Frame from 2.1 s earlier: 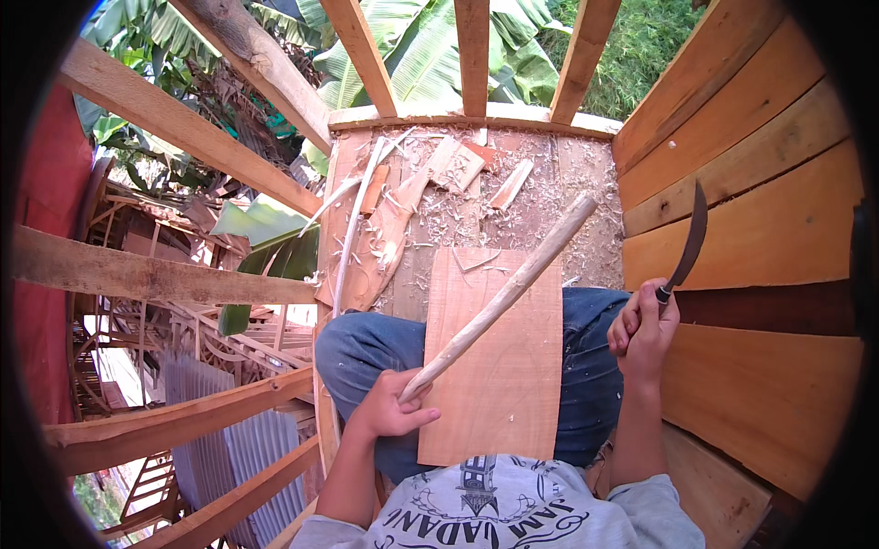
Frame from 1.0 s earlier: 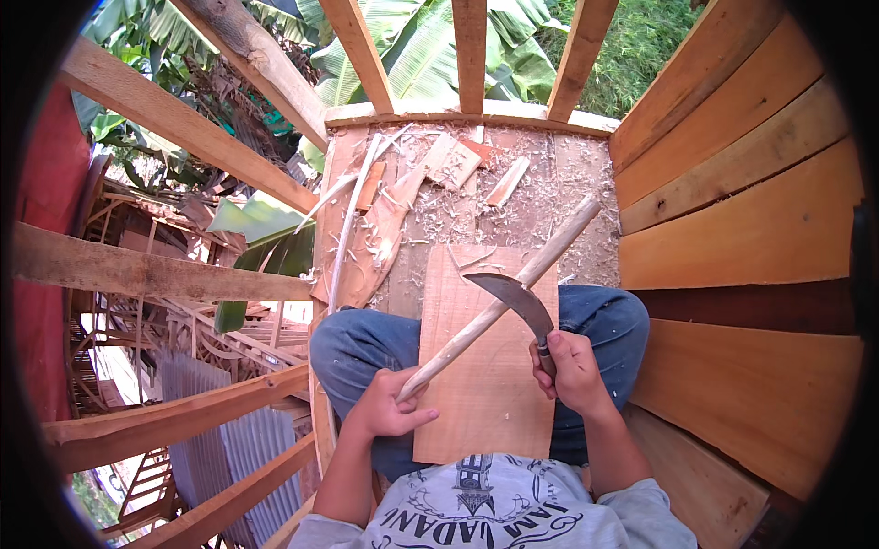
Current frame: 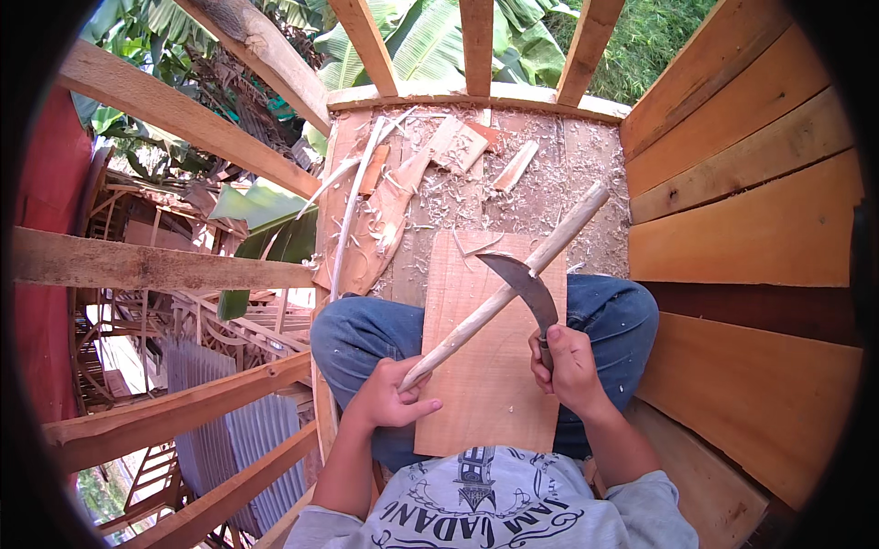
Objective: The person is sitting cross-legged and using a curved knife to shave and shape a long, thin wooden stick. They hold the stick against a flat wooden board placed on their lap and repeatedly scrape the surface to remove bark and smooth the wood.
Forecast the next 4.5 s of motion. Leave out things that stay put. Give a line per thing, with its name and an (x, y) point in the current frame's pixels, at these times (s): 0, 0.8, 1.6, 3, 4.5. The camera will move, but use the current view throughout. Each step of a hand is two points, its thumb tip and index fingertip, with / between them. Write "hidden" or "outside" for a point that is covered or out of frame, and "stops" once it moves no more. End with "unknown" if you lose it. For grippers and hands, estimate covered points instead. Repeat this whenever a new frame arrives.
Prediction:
long pale wooden stick: (505, 294) (507, 290) (507, 290) (495, 279) (504, 294)
curved knife: (536, 295) (457, 365) (586, 270) (639, 264) (484, 356)
left hand: (438, 407)/(417, 391) (441, 404)/(422, 389) (435, 406)/(421, 390) (425, 374)/(420, 376) (450, 416)/(447, 411)
right hand: (550, 323)/(540, 367) (485, 375)/(501, 385) (593, 305)/(566, 340) (631, 277)/(645, 308) (488, 370)/(532, 358)

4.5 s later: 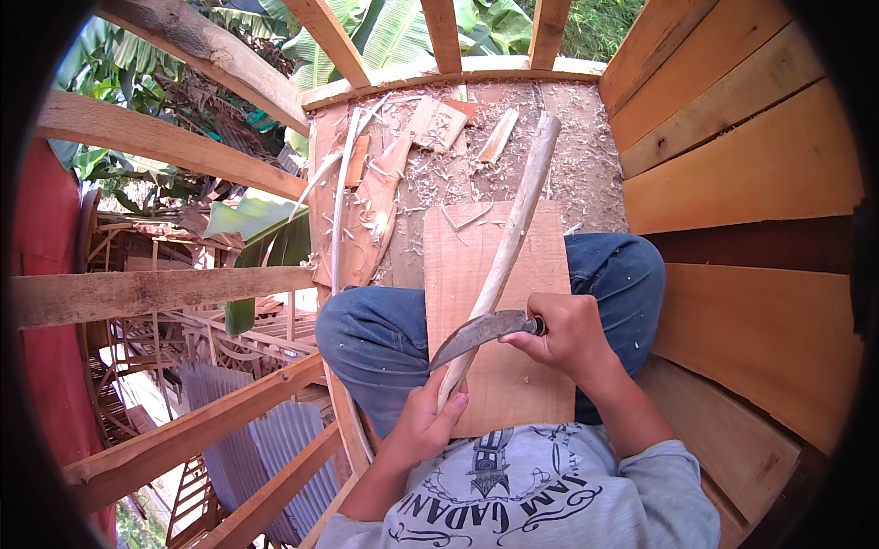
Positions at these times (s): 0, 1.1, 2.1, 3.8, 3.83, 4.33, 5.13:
long pale wooden stick: (504, 261) (519, 286) (524, 284) (523, 290) (520, 288) (508, 282) (516, 283)
curved knife: (492, 327) (499, 346) (556, 284) (518, 318) (495, 344) (504, 323) (537, 292)
left hand: (464, 393)/(462, 388) (461, 408)/(458, 403) (439, 395)/(435, 380) (429, 400)/(423, 383) (426, 401)/(421, 383) (421, 400)/(416, 383) (430, 397)/(424, 380)
right hand: (498, 340)/(542, 324) (517, 340)/(543, 325) (555, 304)/(580, 306) (516, 330)/(539, 324) (515, 331)/(538, 324) (514, 330)/(532, 320) (528, 312)/(535, 304)

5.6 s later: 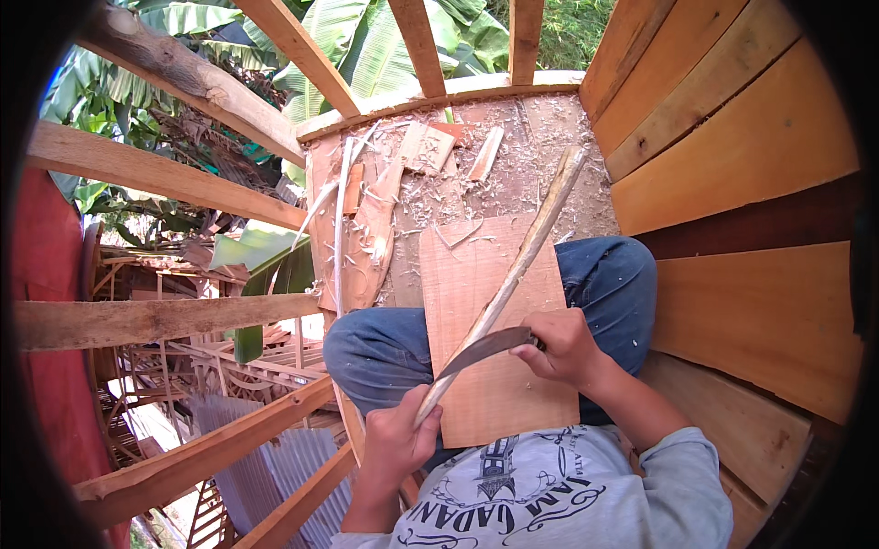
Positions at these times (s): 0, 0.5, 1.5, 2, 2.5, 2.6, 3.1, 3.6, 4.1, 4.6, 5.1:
long pale wooden stick: (504, 291) (507, 268) (513, 266) (521, 244) (532, 237) (531, 233) (534, 236) (526, 253) (536, 249) (544, 274) (532, 250)
curved knife: (497, 342) (483, 343) (539, 260) (544, 235) (556, 219) (506, 307) (543, 254) (550, 229) (566, 220) (605, 194) (559, 246)
left hand: (436, 409)/(429, 392) (436, 401)/(426, 382) (445, 399)/(435, 376) (455, 391)/(447, 368) (462, 383)/(454, 360) (462, 383)/(456, 360) (463, 379)/(454, 353) (464, 386)/(455, 361) (472, 391)/(464, 365) (469, 402)/(463, 379) (488, 377)/(499, 364)
right hand: (513, 332)/(526, 324) (503, 327)/(518, 315) (518, 306)/(533, 294) (526, 281)/(538, 275) (545, 252)/(549, 251) (537, 271)/(544, 267) (543, 257)/(549, 255) (534, 275)/(544, 274) (547, 261)/(561, 270) (580, 231)/(580, 252) (540, 270)/(526, 281)

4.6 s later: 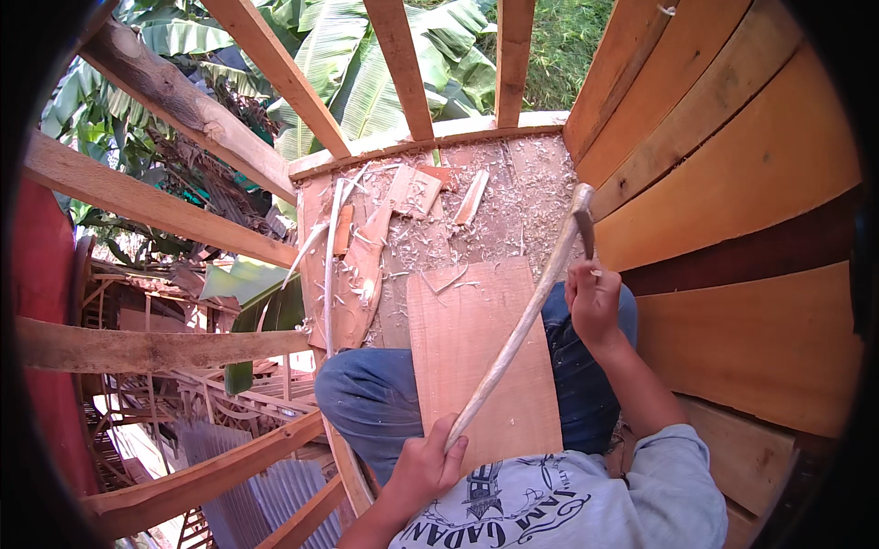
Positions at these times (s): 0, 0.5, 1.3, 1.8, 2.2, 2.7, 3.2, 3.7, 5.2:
long pale wooden stick: (529, 317) (518, 294) (533, 316) (515, 321) (524, 326) (446, 292) (510, 384) (542, 370) (481, 337)
curved knife: (588, 240) (544, 290) (573, 248) (548, 251) (563, 256) (589, 196) (613, 237) (591, 307) (541, 298)
left hand: (459, 436)/(452, 416) (476, 414)/(486, 401) unknown
right hand: (563, 277)/(563, 296) (525, 315)/(512, 324) (544, 271)/(534, 281) (524, 274)/(517, 285) (537, 269)/(530, 282) (565, 180)/(552, 204) (601, 231)/(559, 246) (556, 337)/(537, 347) (536, 326)/(564, 339)

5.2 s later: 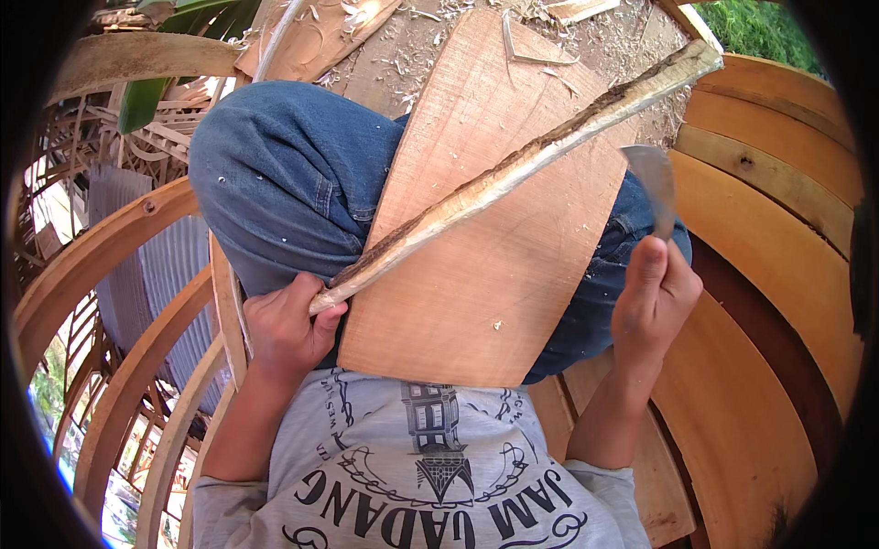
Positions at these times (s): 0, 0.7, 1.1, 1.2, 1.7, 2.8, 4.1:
long pale wooden stick: (515, 169) (517, 176) (521, 185) (519, 181) (514, 168) (505, 155) (529, 151)
curved knife: (661, 199) (698, 198) (554, 193) (576, 183) (763, 196) (509, 176) (743, 162)
left hand: (350, 304)/(316, 301) (356, 300)/(324, 296) (355, 302)/(323, 291) (356, 302)/(324, 292) (355, 296)/(326, 292) (348, 295)/(321, 292) (326, 297)/(309, 300)
right hand: (639, 233)/(635, 267) (668, 228)/(661, 268) (558, 229)/(598, 257) (570, 221)/(607, 251) (744, 216)/(718, 263) (528, 224)/(561, 253) (698, 187)/(671, 231)

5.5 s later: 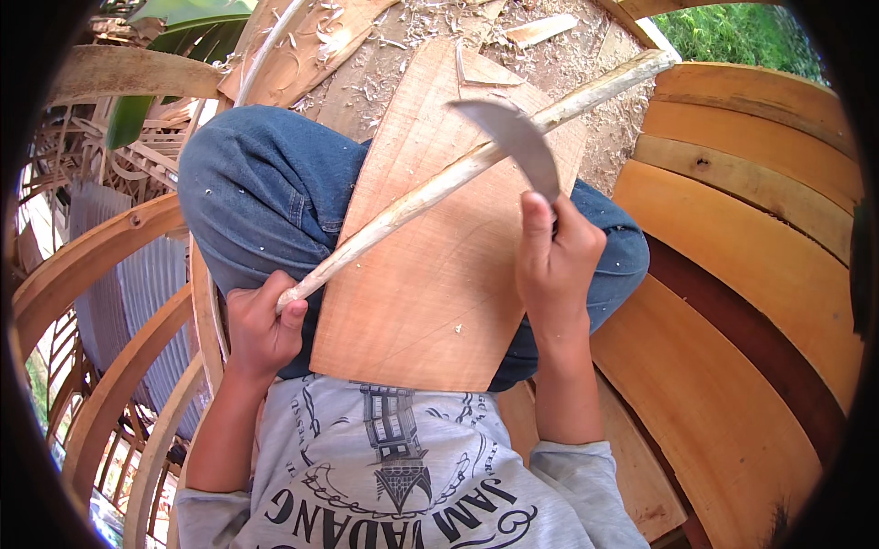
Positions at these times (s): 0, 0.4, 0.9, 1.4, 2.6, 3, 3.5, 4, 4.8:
long pale wooden stick: (475, 162) (472, 161) (479, 169) (476, 168) (481, 196) (472, 187) stops
curved knife: (529, 151) (446, 225) (538, 161) (628, 159) (545, 168) (472, 212) (426, 256) (600, 193) (640, 194)
right hand: (500, 203)/(529, 224) (489, 220)/(529, 238) (532, 205)/(556, 225) (571, 200)/(570, 227) (542, 262)/(539, 220) (514, 273)/(519, 242) (483, 300)/(485, 270) (521, 288)/(536, 247) (556, 270)/(557, 232)

